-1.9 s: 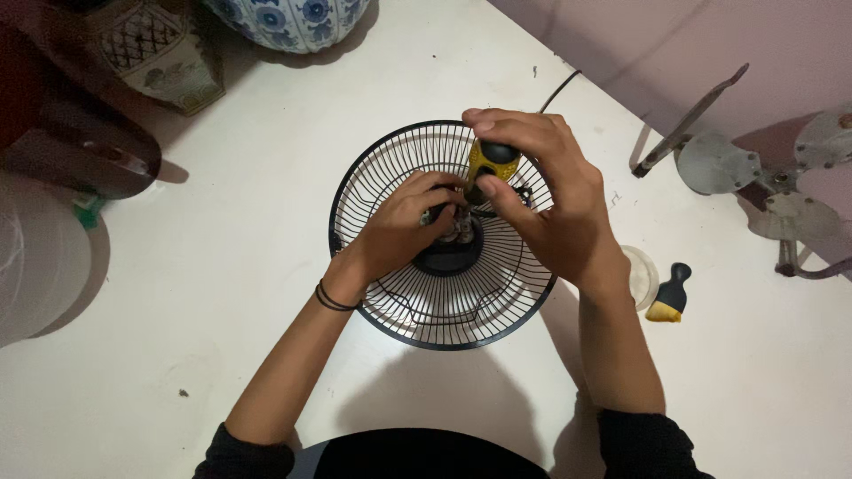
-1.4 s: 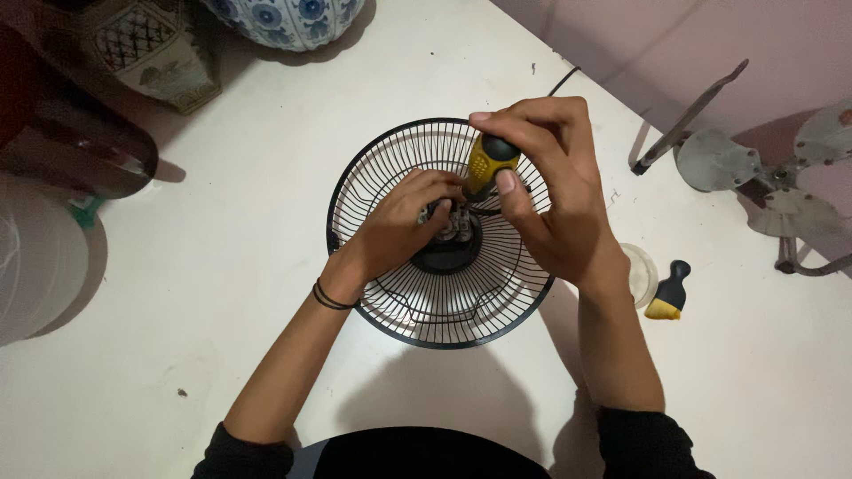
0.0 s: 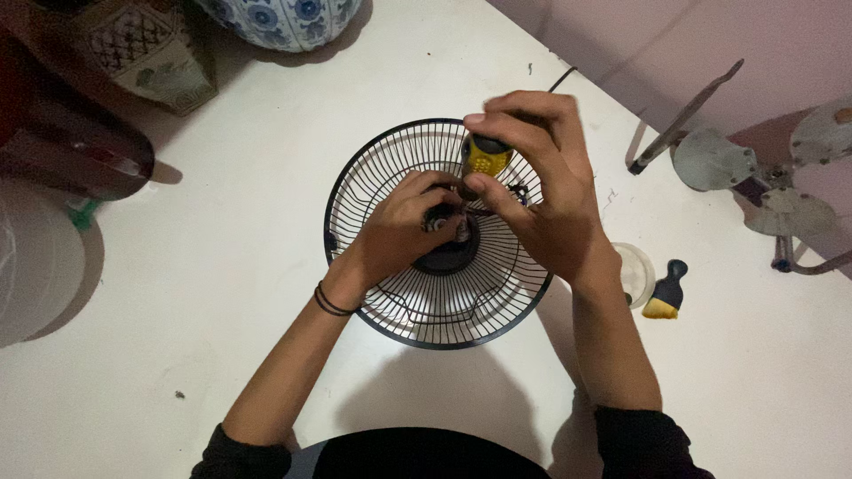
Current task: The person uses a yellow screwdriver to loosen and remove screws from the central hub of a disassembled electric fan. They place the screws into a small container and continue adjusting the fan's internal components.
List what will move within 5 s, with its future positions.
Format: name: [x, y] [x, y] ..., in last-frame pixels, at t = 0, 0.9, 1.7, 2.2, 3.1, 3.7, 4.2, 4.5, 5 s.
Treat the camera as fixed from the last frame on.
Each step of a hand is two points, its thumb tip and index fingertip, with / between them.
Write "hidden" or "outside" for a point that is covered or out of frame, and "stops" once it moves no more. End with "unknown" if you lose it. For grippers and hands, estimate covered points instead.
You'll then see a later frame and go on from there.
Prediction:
yellow and black screwdriver: [482, 164] [483, 158] [482, 156] [482, 160] [483, 157] [480, 154] [485, 153] [488, 153] [513, 144]
right hand: [461, 176]/[471, 125] [466, 174]/[486, 117] [464, 174]/[486, 112] [489, 171]/[491, 110] [466, 175]/[488, 115] [479, 167]/[488, 105] [471, 172]/[496, 110] [477, 169]/[509, 108] [501, 162]/[548, 98]

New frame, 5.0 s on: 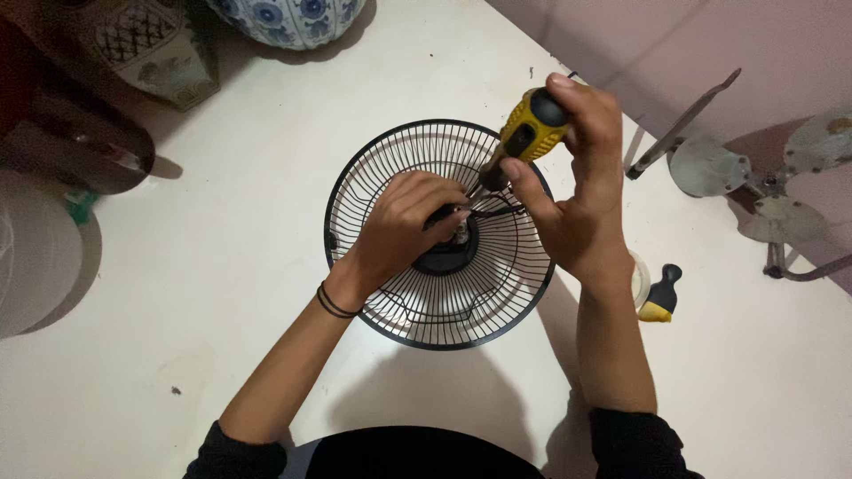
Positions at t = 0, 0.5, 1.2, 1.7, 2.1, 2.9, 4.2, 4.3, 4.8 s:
yellow and black screwdriver: [515, 146] [551, 143] [599, 141] [598, 220] [561, 256] [541, 261] [550, 231] stops
long dark screw: hidden hidden hidden hidden hidden hidden [674, 253] [671, 247] [657, 245]
left hand: [466, 220]/[461, 200] [465, 217]/[463, 202] [470, 225]/[468, 212] [467, 216]/[472, 206] [475, 228]/[482, 216] [493, 237]/[498, 215] [661, 261]/[664, 241] [657, 255]/[657, 236] [635, 259]/[641, 241]
right hand: [503, 163]/[552, 101] [552, 149]/[638, 87] [616, 130]/[695, 65] [607, 188]/[632, 142] [564, 220]/[582, 188] [551, 244]/[556, 202] [661, 251]/[654, 242] [655, 248]/[652, 243] [643, 246]/[649, 242]

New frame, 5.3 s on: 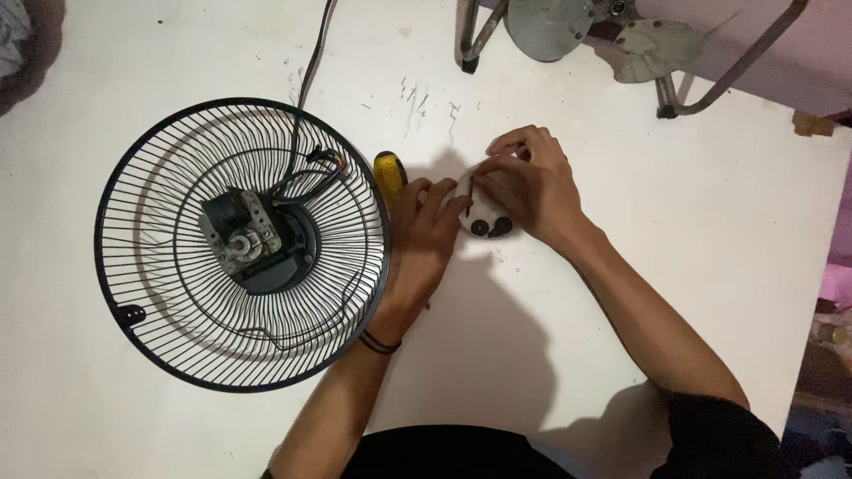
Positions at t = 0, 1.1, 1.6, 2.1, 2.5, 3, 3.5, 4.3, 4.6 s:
yellow and black screwdriver: [393, 186] [393, 186] [393, 186] [393, 186] [393, 186] [421, 218] [435, 217] [311, 148] [166, 164]
left hand: [450, 222]/[461, 198] [455, 219]/[460, 195] [456, 218]/[457, 197] [468, 231]/[472, 192] [465, 253]/[460, 219] [429, 317]/[439, 277] [432, 347]/[454, 313] [170, 304]/[175, 282] [165, 281]/[157, 258]
right hand: [480, 189]/[480, 174] [477, 194]/[481, 181] [477, 197]/[478, 182] [485, 188]/[480, 178] [449, 184]/[444, 173] [392, 204]/[392, 165] [406, 189]/[421, 150] [256, 130]/[253, 50] [85, 177]/[51, 91]

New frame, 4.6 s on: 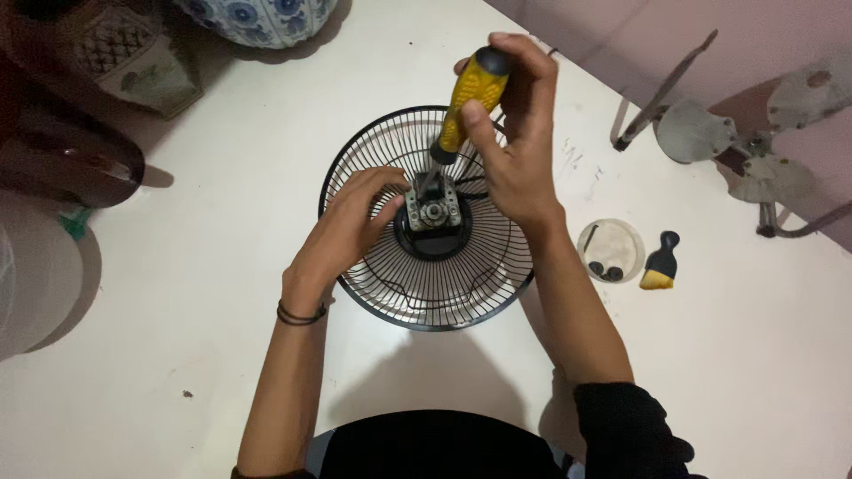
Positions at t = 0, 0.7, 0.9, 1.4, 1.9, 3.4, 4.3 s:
yellow and black screwdriver: [459, 125] [434, 143] [432, 142] [416, 154] [407, 155] [408, 172] [416, 156]
left hand: [402, 203]/[403, 185] [406, 221]/[412, 200] [404, 219]/[412, 198] [404, 218]/[415, 194] [405, 216]/[419, 186] stops
right hand: [468, 108]/[499, 58] [425, 149]/[442, 93] [425, 149]/[444, 96] [402, 167]/[418, 111] [397, 189]/[405, 124] [407, 197]/[398, 139] [397, 192]/[418, 124]

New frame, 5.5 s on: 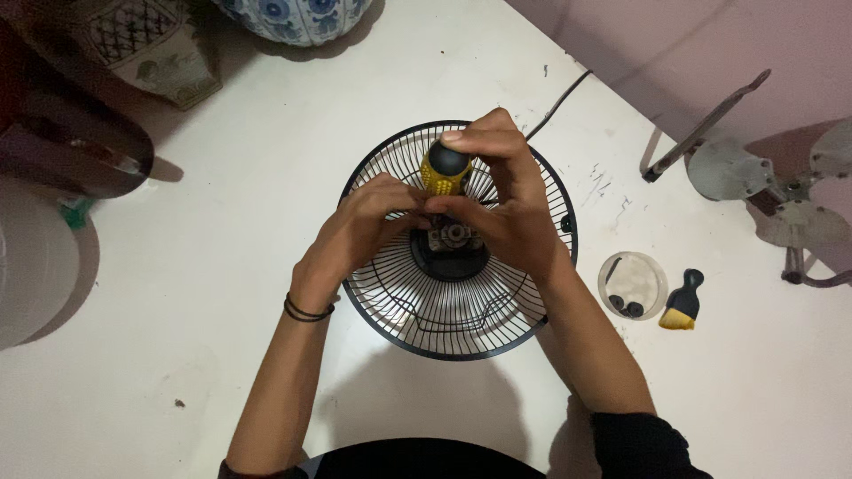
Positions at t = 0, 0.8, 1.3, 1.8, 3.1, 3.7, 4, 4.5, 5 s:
yellow and black screwdriver: [443, 177] [436, 182] [433, 194] [439, 186] [440, 185] [436, 177] [437, 178] [436, 182] [429, 178]
right hand: [424, 215]/[448, 146] [421, 214]/[435, 152] [439, 219]/[420, 160] [420, 218]/[431, 156] [425, 218]/[436, 155] [428, 198]/[432, 146] [435, 193]/[430, 145] [423, 208]/[429, 149] [437, 190]/[425, 140]

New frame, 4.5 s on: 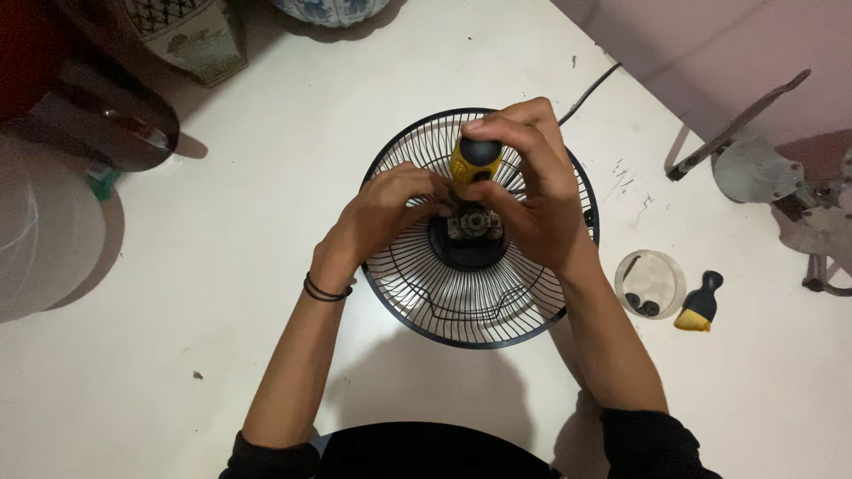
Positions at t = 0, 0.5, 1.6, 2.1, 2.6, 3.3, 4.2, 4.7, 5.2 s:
yellow and black screwdriver: [473, 166] [467, 162] [479, 167] [485, 170] [488, 164] [487, 157] [485, 163] [488, 165] [488, 153]
right hand: [456, 193]/[469, 132] [473, 174]/[466, 122] [467, 186]/[476, 143] [475, 178]/[482, 140] [490, 167]/[483, 130] [484, 169]/[484, 115] [470, 177]/[478, 125] [461, 197]/[479, 129] [470, 167]/[487, 112]

